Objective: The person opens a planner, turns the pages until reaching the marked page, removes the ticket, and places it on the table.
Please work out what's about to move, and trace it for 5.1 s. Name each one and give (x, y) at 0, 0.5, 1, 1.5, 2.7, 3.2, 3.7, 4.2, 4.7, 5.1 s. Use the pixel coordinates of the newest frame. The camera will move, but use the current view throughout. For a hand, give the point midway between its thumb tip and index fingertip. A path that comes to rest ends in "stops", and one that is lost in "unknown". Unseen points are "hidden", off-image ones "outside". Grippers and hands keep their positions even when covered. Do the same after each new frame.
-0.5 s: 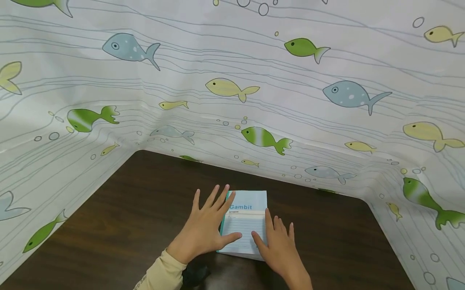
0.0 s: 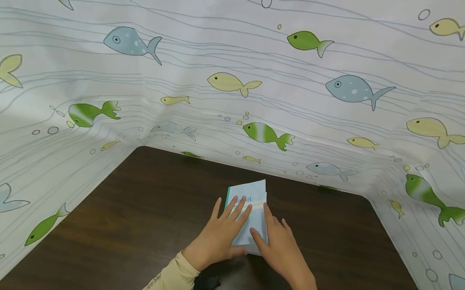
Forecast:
light blue notebook planner: (248, 217) (233, 215) (223, 215) stops
left hand: (246, 228) (210, 211) (228, 229) (232, 229) (230, 226) (206, 211) (213, 216) (217, 220) (218, 220) (224, 227)
right hand: (253, 218) (241, 217) (248, 225) (248, 221) (264, 212) (258, 215) (254, 220) (258, 218) (257, 219) (253, 220)

